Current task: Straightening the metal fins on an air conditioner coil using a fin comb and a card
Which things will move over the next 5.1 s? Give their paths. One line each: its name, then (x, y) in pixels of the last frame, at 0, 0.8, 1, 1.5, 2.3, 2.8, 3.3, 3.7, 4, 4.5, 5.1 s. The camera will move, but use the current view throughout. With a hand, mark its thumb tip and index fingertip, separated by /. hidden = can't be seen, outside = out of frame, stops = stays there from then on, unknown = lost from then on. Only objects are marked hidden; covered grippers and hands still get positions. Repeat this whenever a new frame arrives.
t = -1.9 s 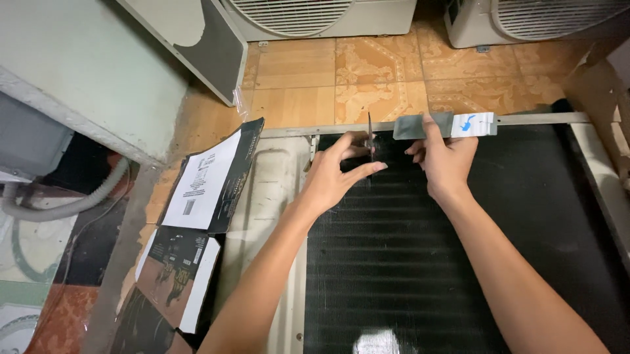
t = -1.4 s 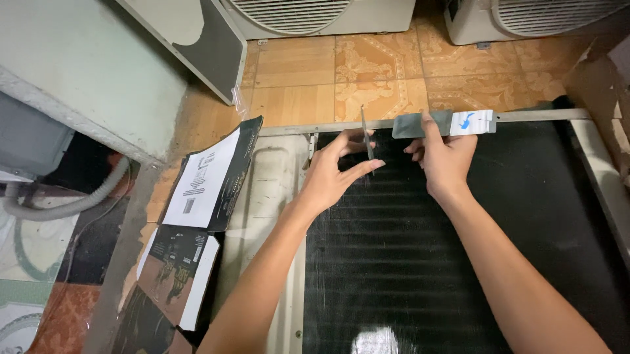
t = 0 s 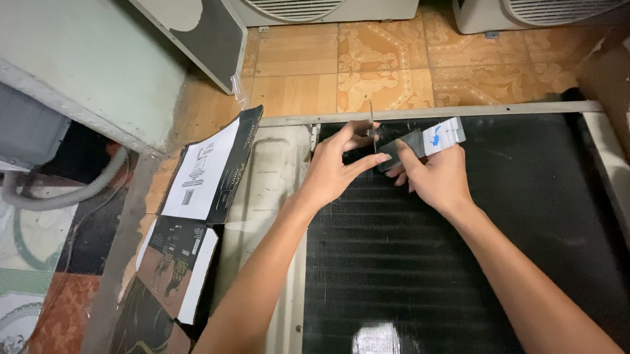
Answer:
small gray metal fin comb blade: (373, 126) (374, 128) (374, 128) (375, 127) (373, 154) (377, 213) (405, 293) (403, 296) (406, 298) (404, 294) (403, 288)
gray card with white and blue label: (422, 143) (421, 143) (420, 144) (436, 133) (442, 156) (438, 227) (431, 300) (444, 301) (446, 298) (442, 291) (445, 279)
left hand: (387, 159)/(378, 127) (387, 159)/(377, 127) (388, 159)/(377, 128) (388, 159)/(376, 129) (389, 170)/(369, 143) (373, 224)/(375, 190) (387, 305)/(393, 278) (380, 310)/(388, 282) (389, 307)/(386, 274) (392, 301)/(386, 276) (388, 301)/(383, 274)
right hand: (401, 145)/(399, 165) (401, 144)/(394, 169) (400, 142)/(392, 166) (416, 129)/(410, 144) (420, 153)/(424, 154) (425, 228)/(431, 208) (445, 317)/(429, 273) (462, 315)/(447, 269) (454, 315)/(448, 270) (449, 302)/(445, 262) (454, 301)/(442, 256)

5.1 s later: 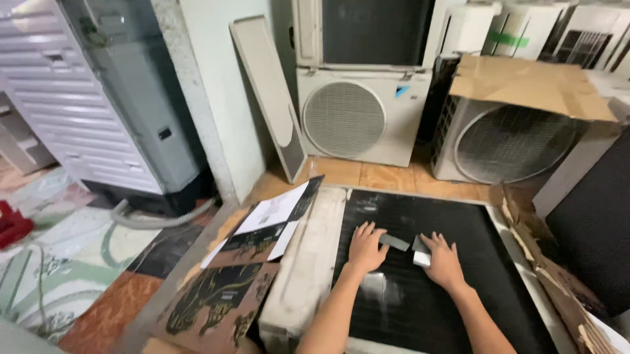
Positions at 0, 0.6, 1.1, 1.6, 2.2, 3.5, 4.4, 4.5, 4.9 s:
small gray metal fin comb blade: (395, 242) (396, 233) (395, 220) (390, 212) (394, 193) (394, 184) stops
gray card with white and blue label: (421, 252) (421, 242) (420, 230) (414, 219) (418, 202) (419, 192) stops
left hand: (384, 248)/(382, 234) (388, 236)/(386, 222) (386, 226)/(383, 197) (383, 218)/(380, 200) (385, 200)/(383, 182) (387, 190)/(382, 173) stops
right hand: (426, 267)/(421, 237) (425, 255)/(423, 225) (422, 244)/(429, 206) (414, 230)/(420, 202) (419, 212)/(424, 183) (419, 202)/(424, 174) stops

